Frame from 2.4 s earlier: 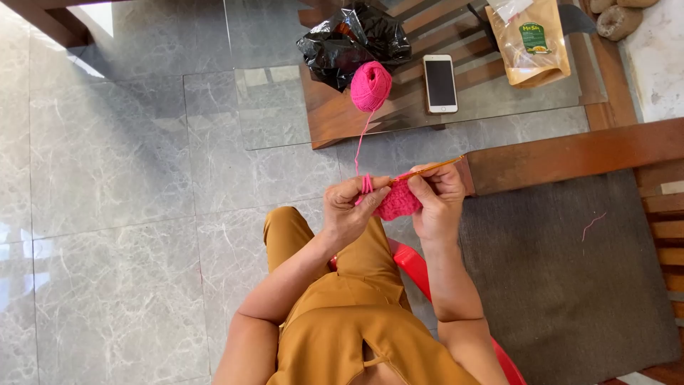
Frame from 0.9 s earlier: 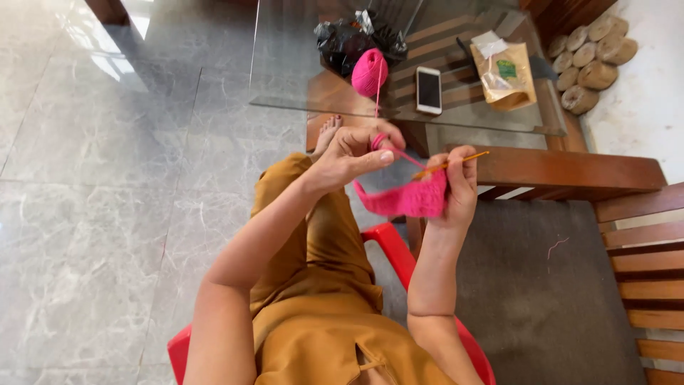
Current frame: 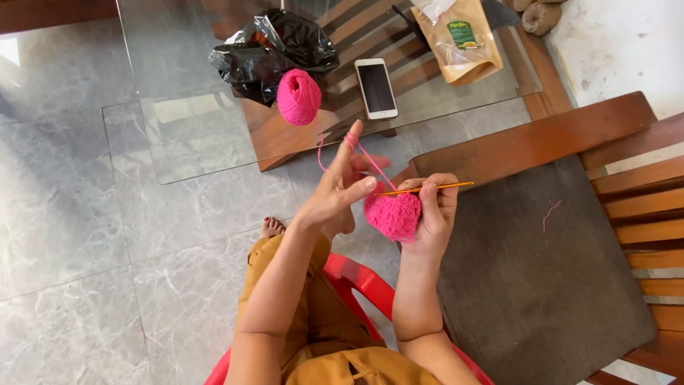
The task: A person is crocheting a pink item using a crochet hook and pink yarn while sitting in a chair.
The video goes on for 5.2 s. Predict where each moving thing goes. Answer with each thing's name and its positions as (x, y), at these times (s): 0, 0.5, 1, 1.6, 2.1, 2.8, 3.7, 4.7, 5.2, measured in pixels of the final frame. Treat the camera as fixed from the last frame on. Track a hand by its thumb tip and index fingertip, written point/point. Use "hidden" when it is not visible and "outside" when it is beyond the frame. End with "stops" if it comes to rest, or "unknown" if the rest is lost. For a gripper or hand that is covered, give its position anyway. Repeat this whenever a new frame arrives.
orange crochet hook: (425, 189) (426, 188) (435, 199) (445, 201) (447, 203) (444, 215) (454, 203) (452, 205) (448, 205)
pink crocheted piece: (393, 214) (396, 217) (387, 214) (393, 217) (389, 214) (377, 214) (382, 218) (407, 232) (401, 227)
left hand: (377, 185)/(360, 125) (373, 203)/(375, 161) (393, 215)/(339, 142) (397, 221)/(348, 139) (396, 209)/(359, 144) (391, 214)/(340, 142) (398, 214)/(341, 135) (373, 196)/(358, 213) (400, 220)/(365, 149)
right hand: (430, 184)/(433, 186) (431, 184)/(430, 184) (439, 196)/(440, 195) (445, 199)/(449, 196) (453, 201)/(453, 197) (433, 218)/(443, 213) (452, 203)/(453, 200) (447, 208)/(454, 203) (438, 206)/(448, 202)

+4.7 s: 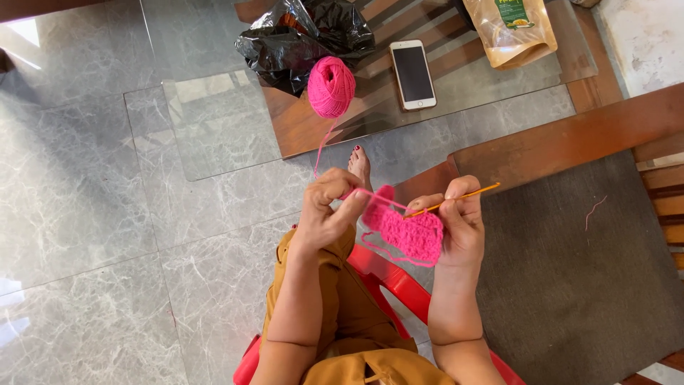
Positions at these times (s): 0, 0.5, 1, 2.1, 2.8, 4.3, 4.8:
orange crochet hook: (452, 200) (448, 201) (455, 229) (457, 201) (449, 227) (448, 209) (423, 207)
pink crocheted piece: (406, 230) (400, 225) (405, 213) (394, 214) (382, 213) (380, 225) (389, 228)
left hand: (369, 194)/(354, 211) (398, 218)/(358, 144) (417, 216)/(371, 150) (400, 209)/(366, 144) (389, 199)/(359, 151) (382, 224)/(376, 172) (390, 222)/(383, 164)
right hand: (447, 203)/(454, 198) (438, 202)/(448, 197) (442, 220)/(454, 231) (447, 202)/(456, 206) (418, 216)/(429, 220) (436, 208)/(448, 211) (414, 208)/(428, 208)

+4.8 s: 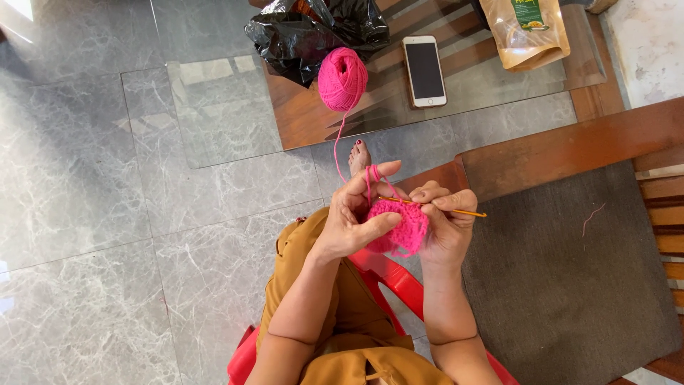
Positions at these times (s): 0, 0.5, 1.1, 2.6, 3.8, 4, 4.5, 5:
orange crochet hook: (432, 206) (427, 224) (461, 216) (432, 212) (420, 222) (433, 216) (420, 230) (446, 212)
pink crocheted piece: (398, 226) (392, 212) (393, 220) (396, 228) (389, 222) (394, 227) (385, 223) (398, 229)
left hand: (401, 221)/(396, 161) (412, 206)/(396, 166) (401, 212)/(387, 168) (402, 218)/(393, 184) (400, 210)/(356, 152) (404, 211)/(345, 136) (397, 207)/(352, 155) (403, 215)/(368, 146)
right hand: (422, 207)/(437, 208) (404, 212)/(416, 221) (455, 214)/(462, 217) (423, 212)/(437, 209) (406, 218)/(412, 228) (421, 217)/(434, 218) (399, 219)/(411, 230) (448, 213)/(451, 210)

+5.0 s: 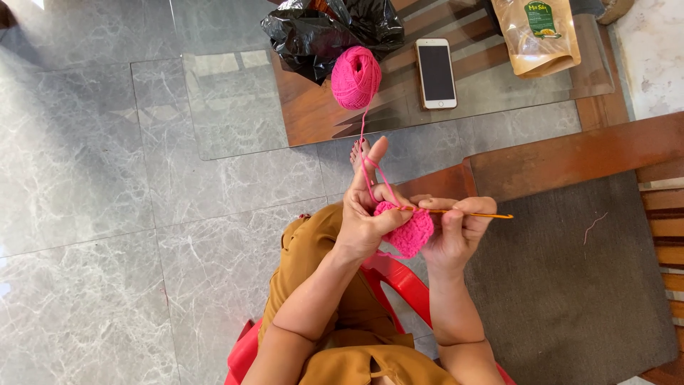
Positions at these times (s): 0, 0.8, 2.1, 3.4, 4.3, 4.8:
orange crochet hook: (454, 213) (478, 252) (462, 220) (442, 221) (469, 239) (469, 247)
pink crocheted piece: (406, 228) (389, 238) (403, 233) (404, 230) (404, 241) (401, 241)
left hand: (412, 214)/(380, 143) (403, 227)/(397, 153) (412, 226)/(406, 178) (414, 215)/(394, 161) (410, 228)/(394, 159) (406, 224)/(396, 168)
right hand: (457, 213)/(459, 211) (460, 253)/(471, 247) (461, 222)/(468, 218) (431, 222)/(443, 224) (460, 237)/(468, 235) (459, 248)/(470, 244)

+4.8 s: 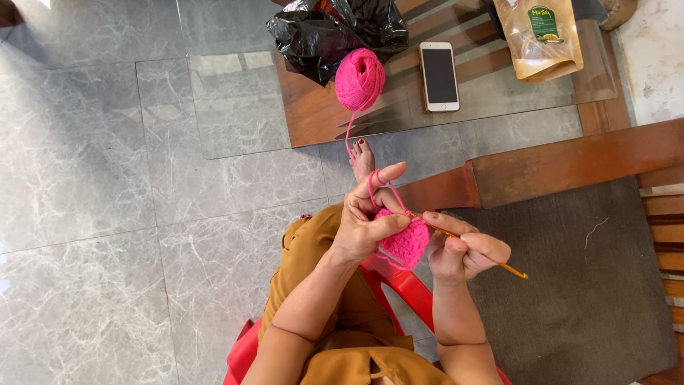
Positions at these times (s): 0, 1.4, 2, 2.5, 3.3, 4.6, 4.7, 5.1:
orange crochet hook: (470, 246) (487, 244) (494, 237) (442, 203) (466, 212) (478, 210) (470, 204) (482, 215)
pink crocheted piece: (403, 240) (402, 240) (389, 246) (400, 206) (436, 235) (434, 225) (429, 225) (412, 224)
left hand: (408, 222)/(399, 167) (420, 244)/(422, 178) (409, 244)/(426, 196) (429, 203)/(420, 165) (403, 200)/(390, 144) (440, 227)/(409, 148) (433, 227)/(410, 152) (422, 229)/(404, 156)
right hand: (461, 246)/(472, 243) (469, 244)/(479, 241) (482, 241)/(484, 236) (437, 202)/(441, 204) (474, 207)/(470, 205) (488, 211)/(486, 210) (478, 202)/(474, 201) (481, 212)/(483, 217)

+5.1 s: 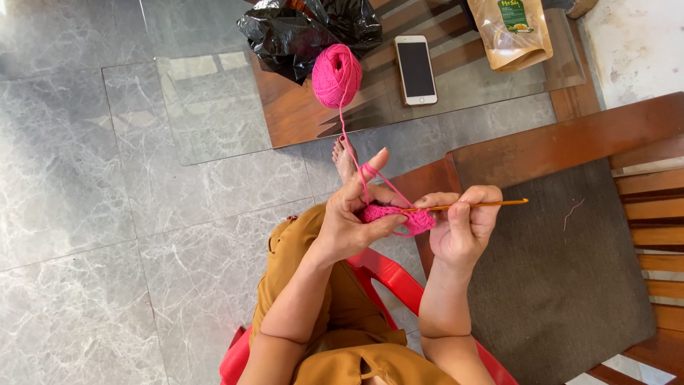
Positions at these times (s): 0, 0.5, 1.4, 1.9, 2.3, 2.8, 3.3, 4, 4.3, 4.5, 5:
orange crochet hook: (466, 205) (468, 207) (437, 238) (439, 217) (465, 226) (445, 210) (423, 214) (431, 209) (444, 212) (459, 216) (454, 238)
pink crocheted piece: (399, 219) (399, 220) (387, 204) (393, 218) (392, 218) (401, 222) (386, 217) (399, 220) (393, 221) (392, 222) (384, 229)
left hand: (408, 223)/(386, 152) (406, 225)/(387, 152) (400, 190)/(378, 159) (401, 216)/(380, 152) (399, 221)/(383, 156) (404, 215)/(395, 162) (404, 205)/(380, 152) (403, 211)/(390, 164) (399, 211)/(386, 166) (398, 210)/(385, 164) (392, 218)/(390, 172)
right hand: (465, 203)/(467, 208) (469, 206)/(472, 209) (414, 226)/(415, 231) (429, 215)/(435, 217) (457, 226)/(462, 233) (436, 206)/(446, 206) (410, 214)/(425, 216) (431, 212)/(426, 214) (442, 212)/(444, 216) (462, 217)/(460, 221) (447, 236)/(456, 235)

